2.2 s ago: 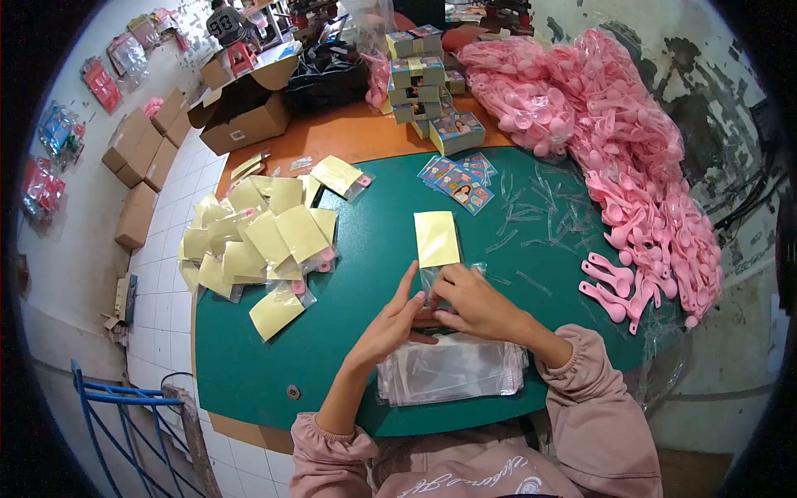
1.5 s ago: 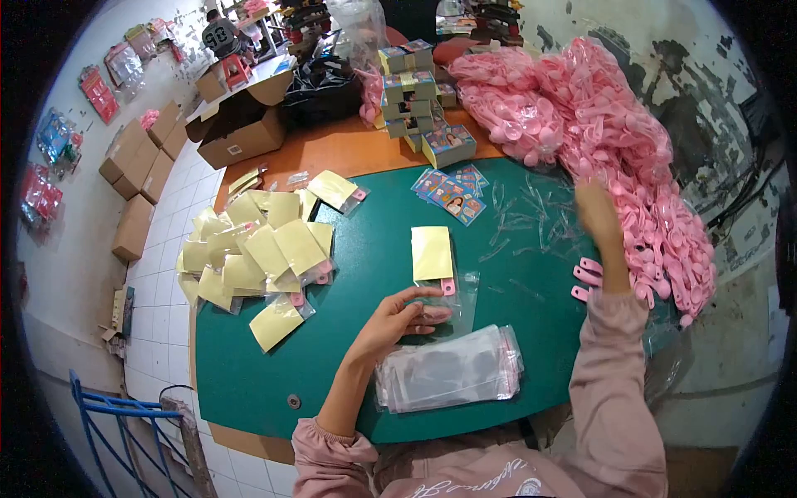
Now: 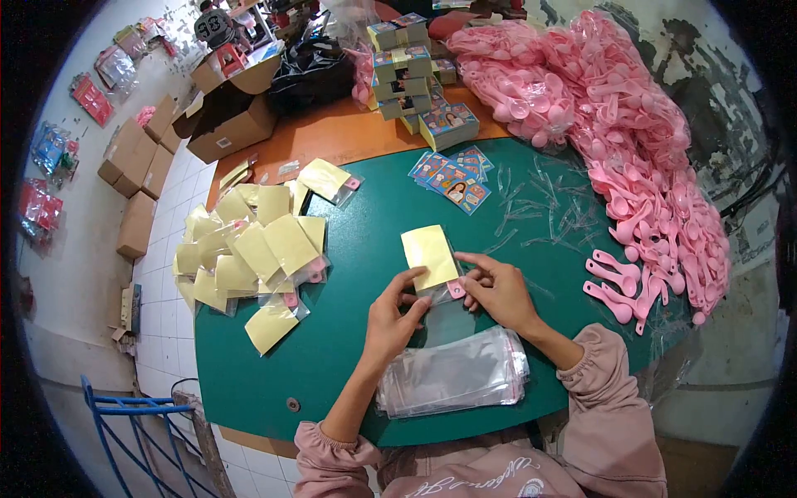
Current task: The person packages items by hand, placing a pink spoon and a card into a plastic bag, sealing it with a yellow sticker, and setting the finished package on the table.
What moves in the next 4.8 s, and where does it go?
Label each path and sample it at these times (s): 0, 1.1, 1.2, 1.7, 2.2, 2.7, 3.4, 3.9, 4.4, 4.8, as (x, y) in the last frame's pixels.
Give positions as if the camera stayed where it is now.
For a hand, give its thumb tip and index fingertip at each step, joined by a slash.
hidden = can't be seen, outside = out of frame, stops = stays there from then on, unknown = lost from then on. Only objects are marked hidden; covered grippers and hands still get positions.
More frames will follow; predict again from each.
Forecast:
bagged yellow card and pink spoon: (432, 261) (265, 230) stops
clear plastic bag: (448, 324) (440, 330) (439, 318) (447, 322) (448, 315) (459, 319) (442, 334) (407, 315) (418, 309) (452, 319)
pink plastic spoon: hidden hidden hidden hidden (613, 246) (544, 244) (459, 310) (411, 328) (411, 323) (426, 315)
picture card with yellow back: (462, 192) (462, 192) (462, 192) (462, 192) (462, 192) (462, 192) (462, 192) (462, 192) (468, 181) (486, 262)
left hand: (428, 299)/(424, 279) (452, 300)/(455, 285) (452, 300)/(455, 288) (457, 310)/(458, 304) (456, 306)/(457, 301) (459, 307)/(460, 309) (456, 300)/(470, 298) (410, 271)/(437, 276) (410, 266)/(436, 267) (444, 270)/(459, 276)
right hand: (463, 281)/(457, 262) (596, 248)/(591, 233) (591, 249)/(588, 232) (609, 243)/(607, 231) (612, 249)/(620, 236) (572, 226)/(573, 218) (476, 275)/(484, 253) (463, 249)/(442, 257) (474, 194)/(469, 166) (513, 247)/(484, 229)

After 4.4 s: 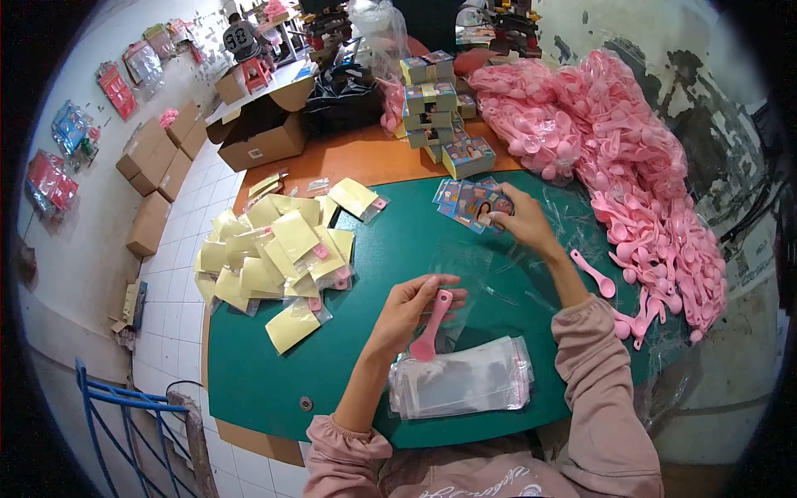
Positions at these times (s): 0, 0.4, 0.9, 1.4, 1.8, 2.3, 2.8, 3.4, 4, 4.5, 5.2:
clear plastic bag: (448, 300) (467, 311) (468, 310) (469, 312) (476, 305) (470, 303) (455, 263) (455, 265) (456, 276) stops
pink plastic spoon: (431, 327) (445, 322) (443, 324) (444, 326) (469, 313) (465, 309) (471, 279) (473, 282) (472, 290) (468, 292) (476, 301)
picture card with yellow back: (486, 207) (502, 273) (503, 288) (496, 293) (473, 300) (460, 299) (453, 251) (452, 255) (453, 263) (452, 263) (453, 272)
left hand: (434, 276)/(455, 280) (463, 281)/(475, 289) (463, 281)/(473, 293) (468, 293)/(471, 298) (455, 326)/(459, 282) (434, 319)/(437, 277) (441, 304)/(429, 282) (446, 315)/(437, 274) (442, 309)/(455, 299) (432, 300)/(451, 296) (446, 311)/(438, 311)
right hand: (490, 218)/(486, 194) (524, 261)/(500, 245) (523, 273)/(500, 263) (507, 285)/(489, 265) (491, 293)/(497, 282) (487, 289)/(487, 284) (470, 318)/(464, 300) (456, 326)/(461, 316) (545, 244)/(546, 238) (470, 313)/(473, 290) (480, 296)/(484, 297)

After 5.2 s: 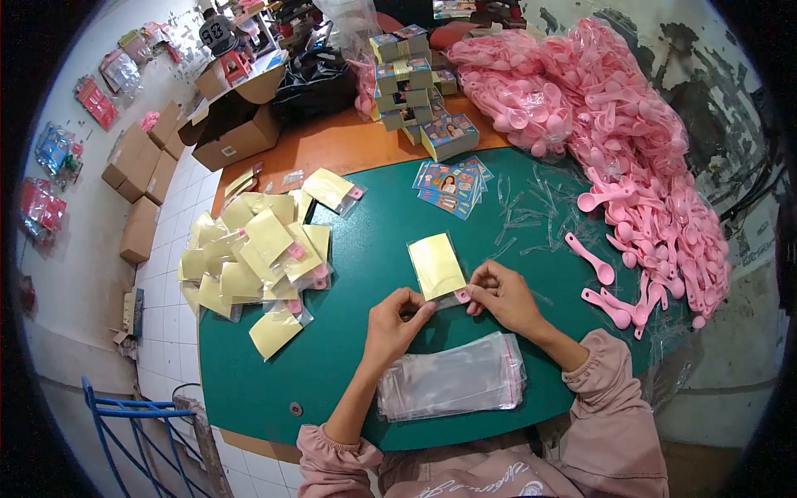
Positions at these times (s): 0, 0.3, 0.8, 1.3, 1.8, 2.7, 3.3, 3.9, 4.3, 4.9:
clear plastic bag: (438, 270) (438, 271) (430, 269) (308, 215) stops
picture card with yellow back: (436, 265) (436, 266) (429, 264) (304, 212) stops
clear plastic bag: hidden hidden (451, 374) (468, 373) (467, 345) (447, 322) (448, 319) (457, 312) (473, 295) (407, 287)
pink plastic spoon: (601, 198) (601, 198) (601, 198) (598, 198) (599, 196) (489, 274) (484, 282) (471, 301) (443, 321) (390, 318)
left hand: (431, 307)/(422, 307) (428, 305)/(421, 304) (419, 309)/(407, 267) (474, 353)/(469, 335) (460, 327)/(458, 319) (439, 300)/(432, 295) (446, 311)/(446, 298) (458, 304)/(464, 317) (455, 281)/(481, 286) (388, 261)/(416, 265)
right hand: (466, 290)/(470, 290) (467, 288)/(471, 285) (475, 289)/(467, 270) (614, 205)/(614, 193) (613, 212)/(616, 199) (518, 245)/(522, 238) (522, 243)/(526, 239) (490, 264)/(498, 260) (580, 193)/(546, 209) (453, 174)/(457, 158)

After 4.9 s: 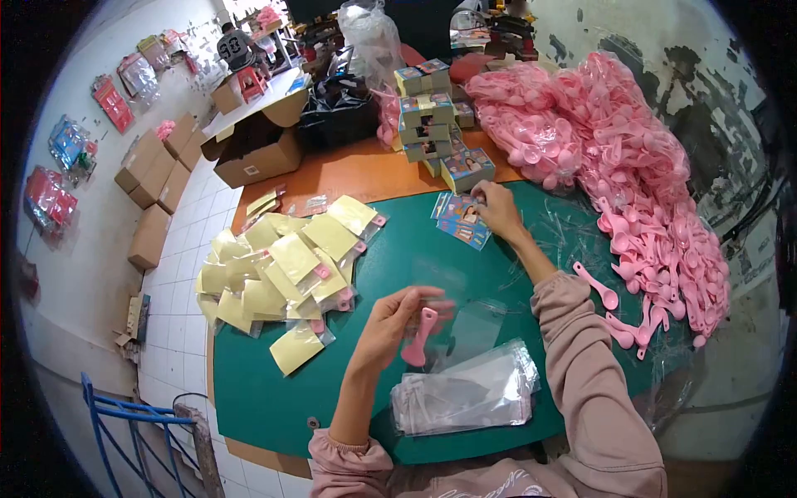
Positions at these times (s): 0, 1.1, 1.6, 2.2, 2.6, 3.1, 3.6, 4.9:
clear plastic bag: (431, 311) (456, 318) (469, 334) (457, 310) (471, 310) (462, 277) (460, 287) (463, 289)
pink plastic spoon: (420, 339) (433, 331) (450, 341) (447, 317) (470, 316) hidden hidden (482, 312)
picture card with yellow back: (463, 209) (499, 273) (484, 319) (447, 307) (460, 307) (458, 269) (459, 281) (462, 282)
left hand: (415, 287)/(439, 291) (454, 292)/(467, 300) (475, 312)/(481, 292) (427, 323)/(418, 285) (445, 323)/(434, 287) (458, 328)/(446, 299) (455, 327)/(448, 299) (453, 329)/(448, 319)
right hand: (471, 206)/(474, 190) (524, 267)/(508, 255) (495, 304)/(482, 292) (480, 312)/(487, 306) (489, 307)/(487, 296) (482, 336)/(475, 319) (469, 349)/(470, 337) (485, 316)/(487, 311)

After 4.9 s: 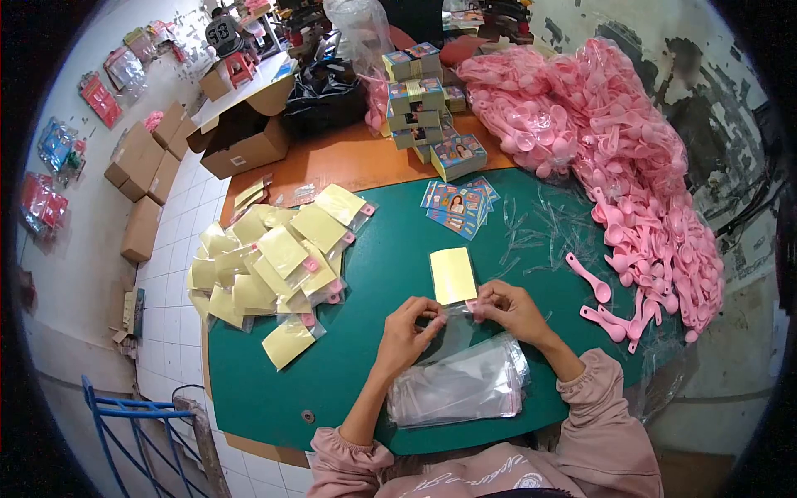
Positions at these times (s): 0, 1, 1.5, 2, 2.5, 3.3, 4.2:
clear plastic bag: (453, 281) (451, 279) (317, 253) (289, 252) stops
pink plastic spoon: (472, 305) (470, 305) (339, 277) (315, 248) stops
picture card with yellow back: (452, 275) (449, 274) (315, 247) (282, 250) stops
pink plastic spoon: (590, 278) (590, 278) (575, 267) (542, 254) (481, 285) (438, 346) (433, 349)
picture card with yellow back: (456, 205) (456, 205) (456, 205) (456, 205) (456, 205) (456, 205) (493, 267)
left hand: (443, 322)/(438, 312) (441, 314)/(437, 307) (331, 296)/(311, 274) (455, 314)/(447, 302) (452, 312)/(454, 309) (442, 302)/(461, 308) (447, 301)/(463, 305)
right hand: (476, 310)/(478, 304) (479, 300)/(475, 288) (572, 262)/(576, 246) (559, 232)/(557, 219) (511, 263)/(510, 250) (468, 318)/(459, 306) (512, 249)/(500, 234)

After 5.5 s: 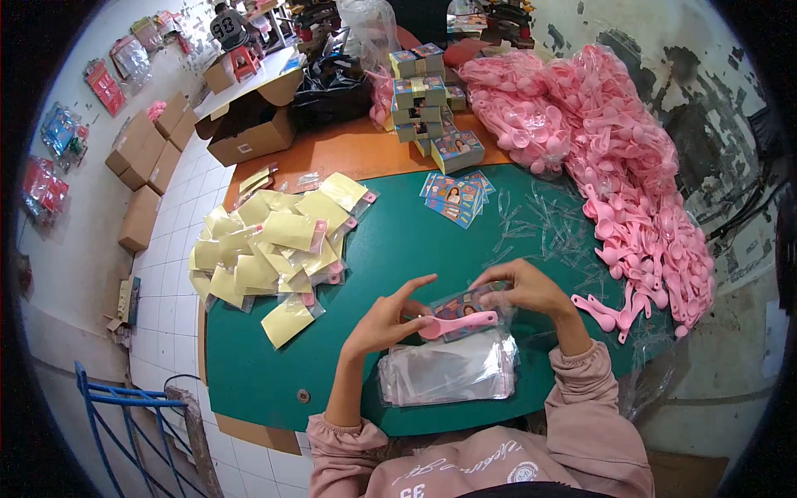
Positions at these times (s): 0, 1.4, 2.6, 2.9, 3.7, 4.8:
clear plastic bag: (463, 316) (437, 267) (439, 266) (440, 268) (440, 267) (281, 266)
pink plastic spoon: (456, 324) hidden (457, 288) (456, 291) (457, 292) hidden
picture card with yellow back: (462, 308) (436, 259) (438, 260) (438, 262) (439, 261) (279, 261)
left hand: (430, 323)/(430, 276) (423, 303)/(414, 275) (435, 309)/(434, 295) (430, 303)/(426, 300) (430, 297)/(424, 276) (466, 352)/(463, 337)
right hand: (484, 296)/(487, 294) (437, 330)/(439, 316) (463, 300)/(465, 296) (462, 288)/(466, 286) (462, 287)/(461, 268) (575, 302)/(573, 285)

